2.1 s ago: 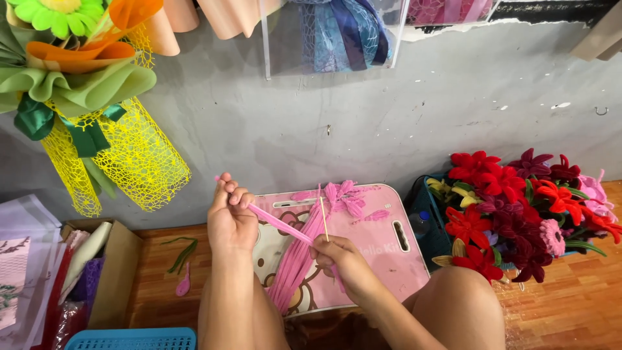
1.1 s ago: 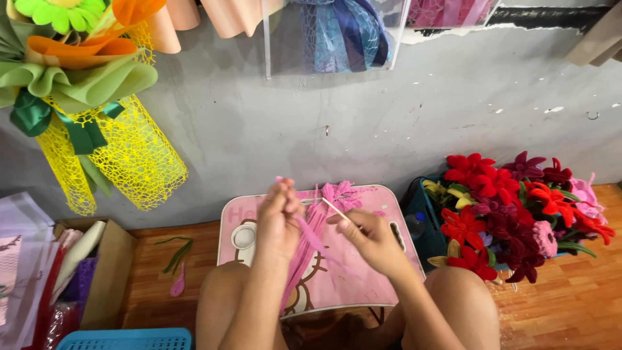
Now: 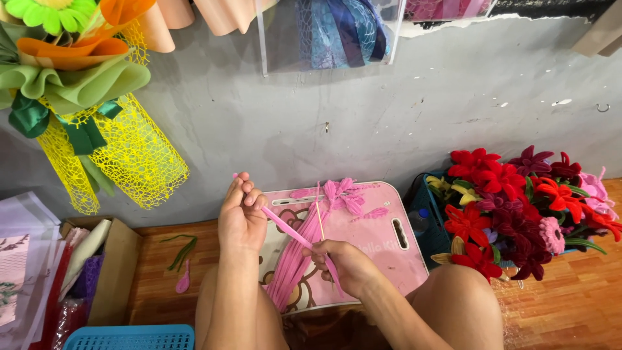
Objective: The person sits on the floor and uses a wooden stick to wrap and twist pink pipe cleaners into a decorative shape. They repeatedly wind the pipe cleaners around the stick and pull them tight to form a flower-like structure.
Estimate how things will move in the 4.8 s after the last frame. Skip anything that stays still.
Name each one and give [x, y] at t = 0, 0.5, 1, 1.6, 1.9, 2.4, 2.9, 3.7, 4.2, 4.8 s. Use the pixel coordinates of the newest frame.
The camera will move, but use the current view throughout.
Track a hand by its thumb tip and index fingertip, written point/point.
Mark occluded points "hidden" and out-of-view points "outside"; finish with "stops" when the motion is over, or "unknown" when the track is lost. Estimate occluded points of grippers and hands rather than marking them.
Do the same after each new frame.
thin wooden stick: [321, 224] [331, 224] [345, 215] [329, 239] [352, 239] [372, 220] [377, 230] [370, 239] [362, 212] [322, 193]
pink pipe cleaner petal: [290, 230] [267, 219] [264, 218] [262, 222] [344, 212] [352, 207] [354, 207] [353, 216] [332, 194] [339, 200]
left hand: [240, 179]/[244, 175] [201, 183]/[203, 181] [189, 194]/[190, 189] [199, 175]/[208, 171] [341, 207]/[349, 219] [346, 207]/[351, 218] [346, 205]/[347, 222] [347, 217]/[344, 244] [327, 200]/[337, 213] [336, 202]/[346, 219]
right hand: [314, 249]/[303, 255] [318, 240]/[316, 249] [327, 237]/[325, 236] [332, 236]/[329, 232] [349, 217]/[349, 219] [356, 216]/[361, 203] [360, 213]/[361, 203] [354, 217]/[354, 210] [353, 213]/[351, 208] [336, 221]/[330, 220]

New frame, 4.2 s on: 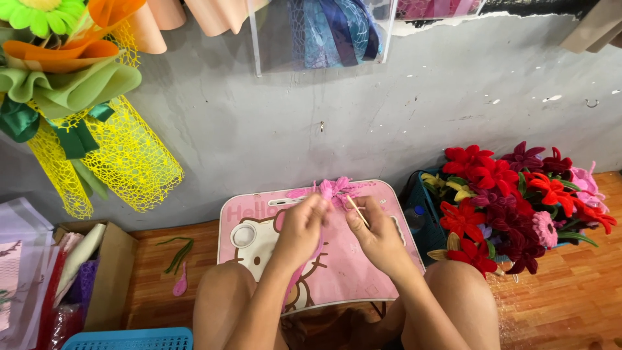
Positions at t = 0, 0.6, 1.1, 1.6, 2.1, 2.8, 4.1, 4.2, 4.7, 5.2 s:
thin wooden stick: [359, 212] [318, 194] [327, 199] [355, 186] [339, 216] [352, 200] [341, 207] [326, 214] [337, 215] [349, 213]
pink pipe cleaner petal: [328, 194] [335, 201] [355, 239] [361, 251] [297, 223] [332, 216] [322, 240] [314, 238] [300, 226] [336, 209]
left hand: [323, 201]/[333, 214] [332, 203]/[342, 220] [396, 262]/[398, 269] [355, 268]/[358, 239] [255, 191]/[262, 198] [316, 202]/[315, 181] [311, 195]/[318, 205] [296, 194]/[305, 203] [263, 193]/[273, 197] [334, 211]/[331, 227]
right hand: [350, 213]/[347, 208] [333, 222]/[327, 220] [340, 234]/[341, 223] [359, 203]/[352, 215] [319, 231]/[321, 231] [350, 215]/[351, 225] [334, 222]/[322, 231] [319, 231]/[314, 248] [321, 230]/[320, 237] [339, 223]/[339, 223]

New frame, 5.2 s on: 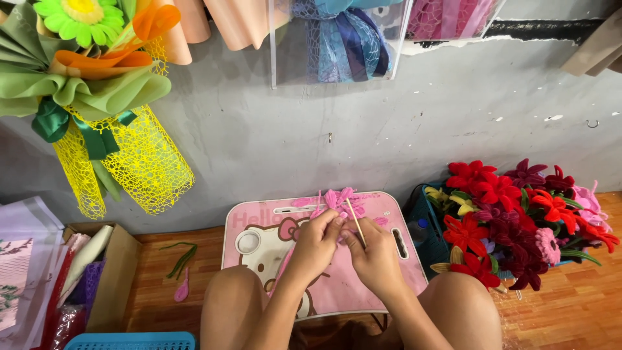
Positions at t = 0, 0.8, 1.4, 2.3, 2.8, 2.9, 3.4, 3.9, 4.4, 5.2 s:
thin wooden stick: [356, 222] [384, 214] [396, 217] [371, 203] [340, 237] [344, 239] [349, 259] [352, 278] [356, 296] [349, 239]
pink pipe cleaner petal: [343, 217] [347, 225] [352, 225] [344, 214] [320, 210] [332, 213] [364, 234] [370, 237] [336, 210] [321, 213]
left hand: [341, 219]/[338, 235] [339, 220]/[349, 231] [350, 223]/[359, 241] [344, 213]/[356, 225] [318, 201]/[331, 211] [329, 206]/[339, 218] [354, 237]/[357, 239] [366, 235]/[372, 236] [338, 210]/[343, 222] [312, 202]/[317, 207]
right hand: [346, 231]/[345, 231] [353, 231]/[353, 219] [361, 222]/[362, 220] [367, 216]/[357, 221] [341, 243]/[352, 259] [342, 244]/[351, 257] [356, 248]/[372, 258] [353, 244]/[359, 244] [344, 236]/[341, 232] [336, 233]/[331, 235]

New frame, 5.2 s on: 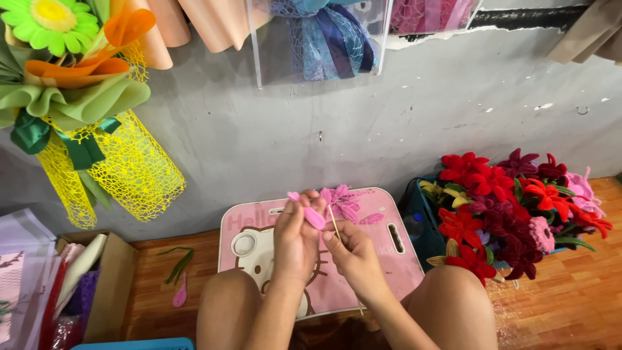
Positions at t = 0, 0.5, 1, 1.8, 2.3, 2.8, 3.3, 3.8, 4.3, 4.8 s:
thin wooden stick: [340, 238] [348, 256] [356, 220] [351, 225] [363, 215] [351, 221] [364, 218] [359, 224] [338, 250] [321, 269]
pink pipe cleaner petal: [310, 214] [323, 221] hidden hidden [342, 229] [322, 211] [329, 208] [320, 207] [301, 226] [301, 248]
left hand: [301, 204]/[306, 208] [313, 208]/[321, 214] [342, 237]/[346, 220] [344, 240]/[335, 257] [339, 235]/[343, 226] [323, 211]/[322, 202] [326, 214]/[326, 210] [317, 213]/[321, 217] [302, 231]/[301, 236] [298, 254]/[302, 256]
right hand: [327, 234]/[322, 235] [336, 230]/[338, 235] [344, 233]/[349, 243] [346, 236]/[357, 250] [352, 220]/[362, 241] [335, 231]/[335, 233] [348, 219]/[345, 228] [341, 217]/[336, 219] [307, 275]/[316, 278] [308, 257]/[311, 264]

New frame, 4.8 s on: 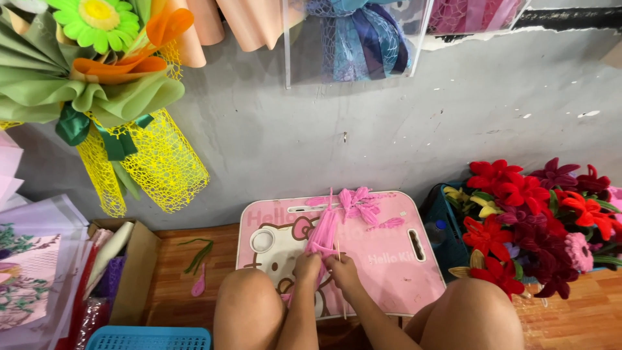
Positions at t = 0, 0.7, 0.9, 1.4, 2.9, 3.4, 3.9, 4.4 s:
thin wooden stick: [341, 272] [405, 216] [381, 218] [400, 220] [429, 235] [437, 233] [444, 225] [439, 216]
pink pipe cleaner petal: [321, 249] [339, 210] [347, 201] [354, 206] [320, 242] [342, 270] hidden hidden
pink pipe cleaner: hidden [377, 212] [321, 196] [367, 214] [317, 218] [356, 246] [391, 244] [394, 248]
left hand: [318, 255]/[322, 257] [334, 215]/[340, 215] [341, 207]/[340, 196] [365, 223]/[363, 225] [322, 218]/[331, 211] [360, 248]/[371, 233] [381, 266]/[389, 270] [382, 276]/[386, 282]
right hand: [328, 259]/[330, 266] [388, 232]/[382, 230] [365, 230]/[358, 229] [376, 212]/[369, 216] [408, 223]/[390, 218] [416, 213]/[405, 207] [410, 208]/[406, 205] [402, 211]/[400, 199]

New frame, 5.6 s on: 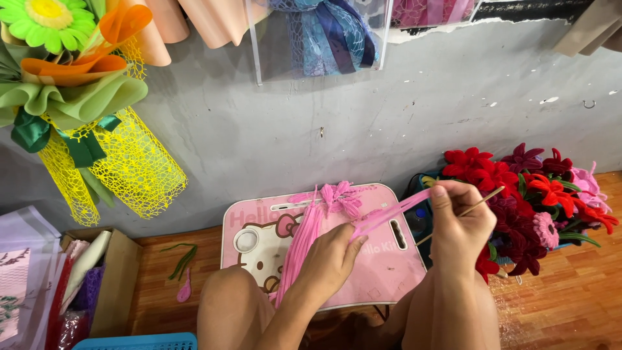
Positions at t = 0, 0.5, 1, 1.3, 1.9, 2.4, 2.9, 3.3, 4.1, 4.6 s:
thin wooden stick: [463, 214] [472, 207] [431, 207] [467, 203] [338, 231] [350, 215] [362, 191] [363, 200] [358, 217] [357, 194]
pink pipe cleaner: [391, 213] [391, 207] [357, 206] [397, 213] [329, 228] [394, 204] [368, 219] [361, 229] [327, 220] [335, 173]
left hand: [364, 238]/[356, 245] [352, 230]/[353, 225] [320, 217]/[324, 216] [359, 238]/[358, 232] [322, 227]/[317, 243] [313, 229]/[313, 232] [329, 206]/[334, 202] [329, 202]/[333, 199] [330, 229]/[331, 225] [316, 206]/[316, 202]
right hand: [435, 186]/[437, 185] [436, 187]/[440, 191] [397, 198]/[398, 199] [441, 186]/[441, 194] [337, 232]/[328, 219] [325, 228]/[330, 225] [341, 200]/[346, 208] [339, 205]/[336, 214] [335, 226]/[349, 231] [347, 208]/[348, 197]

